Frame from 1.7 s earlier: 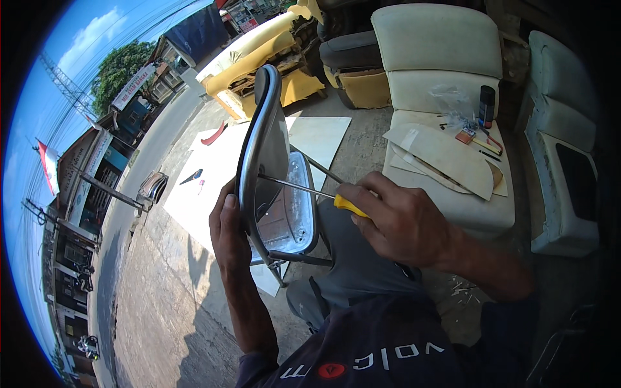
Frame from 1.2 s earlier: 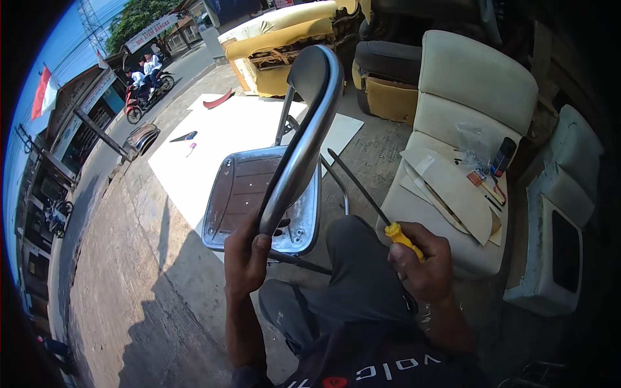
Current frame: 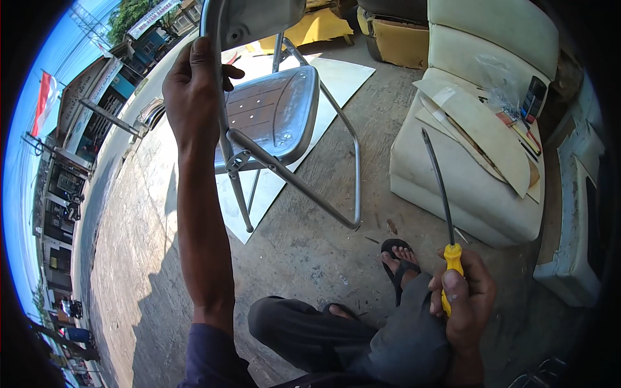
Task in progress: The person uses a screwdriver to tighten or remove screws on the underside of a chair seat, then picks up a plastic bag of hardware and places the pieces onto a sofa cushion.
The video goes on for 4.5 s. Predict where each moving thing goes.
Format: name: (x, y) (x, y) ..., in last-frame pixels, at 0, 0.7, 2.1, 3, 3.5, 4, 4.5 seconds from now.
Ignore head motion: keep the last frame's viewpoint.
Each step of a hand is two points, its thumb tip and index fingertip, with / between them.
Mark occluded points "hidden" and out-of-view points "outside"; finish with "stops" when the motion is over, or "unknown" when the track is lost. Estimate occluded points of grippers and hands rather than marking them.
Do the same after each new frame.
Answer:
metal folding chair with black backrest: (272, 114) (264, 120) (264, 122) (270, 106) (284, 91) (287, 88) (288, 110)
yellow-handled screwdriver: (452, 250) (308, 122) (401, 211) (420, 195) (421, 193) (434, 186) (534, 129)
left hand: (203, 38)/(227, 51) (195, 56)/(222, 67) (166, 100)/(212, 97) (199, 37)/(231, 63) (239, 28)/(257, 58) (285, 56)/(256, 41) (480, 88)/(415, 7)
right hand: (447, 275)/(441, 256) (313, 152)/(315, 106) (409, 225)/(402, 207) (427, 206)/(419, 186) (429, 205)/(421, 189) (440, 197)/(432, 179) (514, 125)/(511, 121)

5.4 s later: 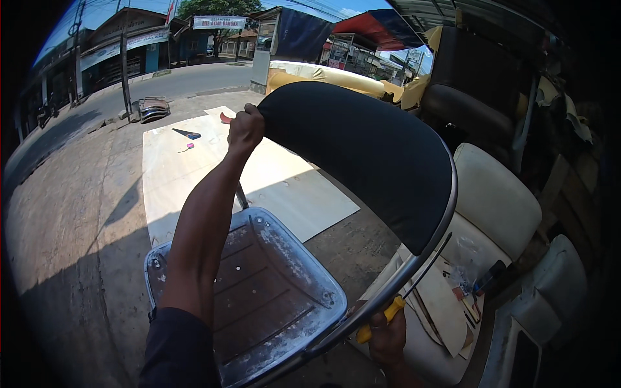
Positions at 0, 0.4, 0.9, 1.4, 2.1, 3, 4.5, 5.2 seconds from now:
metal folding chair with black backrest: (281, 252) (275, 256) (261, 247) (257, 252) (202, 268) (209, 280) stops
yellow-handled screwdriver: (396, 305) (383, 299) (330, 292) (438, 285) (459, 265) (490, 321) outside outside
clear plastic hardware bag: (466, 260) (466, 260) (466, 260) (466, 260) (463, 253) (458, 279) (441, 266) (475, 249)
left hand: (249, 103)/(247, 118) (331, 106)/(314, 83) (420, 236)/(409, 175) (349, 232)/(330, 189) (236, 331)/(183, 295) (442, 360)/(445, 353) (396, 323)/(398, 304) (438, 286)/(425, 277)
right hand: (369, 314)/(376, 306) (360, 309)/(367, 305) (343, 308)/(345, 302) (444, 293)/(451, 285) (461, 271)/(463, 263) (481, 316)/(481, 310) (468, 271)/(468, 264) (512, 242)/(503, 242)

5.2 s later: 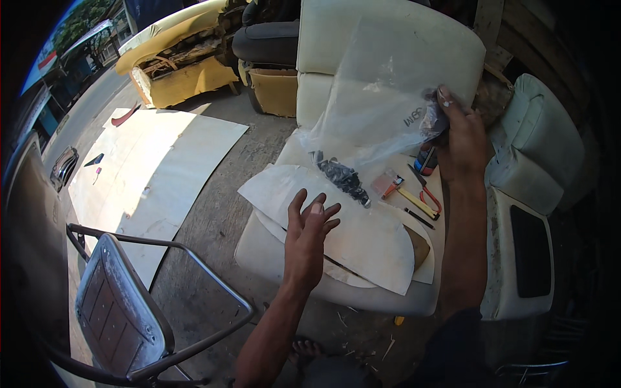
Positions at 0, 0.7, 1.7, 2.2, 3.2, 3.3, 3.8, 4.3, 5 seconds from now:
clear plastic hardware bag: (374, 121) (363, 207) (373, 203) (274, 199) (236, 241) (238, 239) (307, 235) (316, 215) (316, 215)
large curved cream panel: (344, 228) (344, 228) (362, 229) (520, 217) (443, 298) stops
pair of curved cream panels: (335, 270) (335, 270) (335, 270) (335, 270) (432, 203) (424, 210) (419, 243) (426, 227) (426, 227)
left hand: (316, 208)/(310, 191) (321, 239)/(317, 218) (357, 226)/(344, 209) (252, 237)/(255, 221) (223, 284)/(230, 265) (223, 284)/(231, 266) (263, 260)/(280, 240) (290, 240)/(289, 225) (287, 320)/(286, 316)
right hand: (442, 90)/(424, 94) (420, 202)/(412, 202) (393, 236)/(411, 192) (518, 276)/(535, 266) (461, 210)/(468, 195) (457, 210)/(464, 197) (452, 283)/(473, 262) outside outside

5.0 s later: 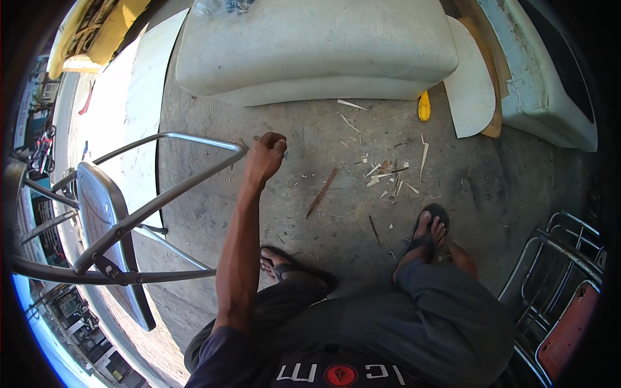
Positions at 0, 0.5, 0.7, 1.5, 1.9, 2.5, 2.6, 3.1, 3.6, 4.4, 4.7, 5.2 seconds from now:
clear plastic hardware bag: (223, 7) (223, 7) (223, 7) (223, 7) (223, 7) (223, 7) (223, 7) (223, 7) (223, 7) outside outside outside
left hand: (283, 142)/(283, 141) (236, 210)/(232, 208) (251, 239)/(247, 231) (302, 316)/(298, 310) (253, 308)/(244, 274) outside outside outside outside (249, 24)/(237, 18) (232, 32)/(231, 32) outside
right hand: (442, 260)/(445, 242) (402, 232)/(404, 228) (400, 230)/(404, 229) (404, 224)/(406, 223) (406, 225)/(409, 226) (409, 222)/(408, 221) (409, 222)/(407, 222) (440, 127)/(434, 126) outside (550, 113)/(549, 103) (532, 92)/(527, 82) (503, 106)/(496, 96)

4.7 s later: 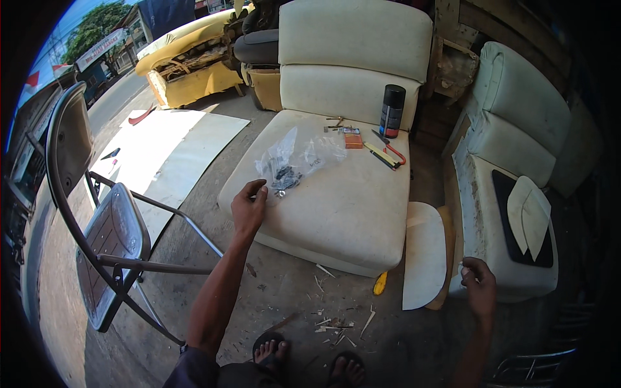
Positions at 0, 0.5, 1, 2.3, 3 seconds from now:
clear plastic hardware bag: (294, 163) (307, 129) (315, 102) (358, 327) (341, 300)
left hand: (265, 187)/(264, 185) (297, 96)/(293, 98) (323, 49)/(318, 47) (322, 316)/(325, 316) (228, 323)/(238, 322)
right hand: (465, 271)/(465, 263) (433, 286)/(433, 278) (442, 294)/(441, 286) (398, 320)/(410, 297) (389, 199)/(397, 182)

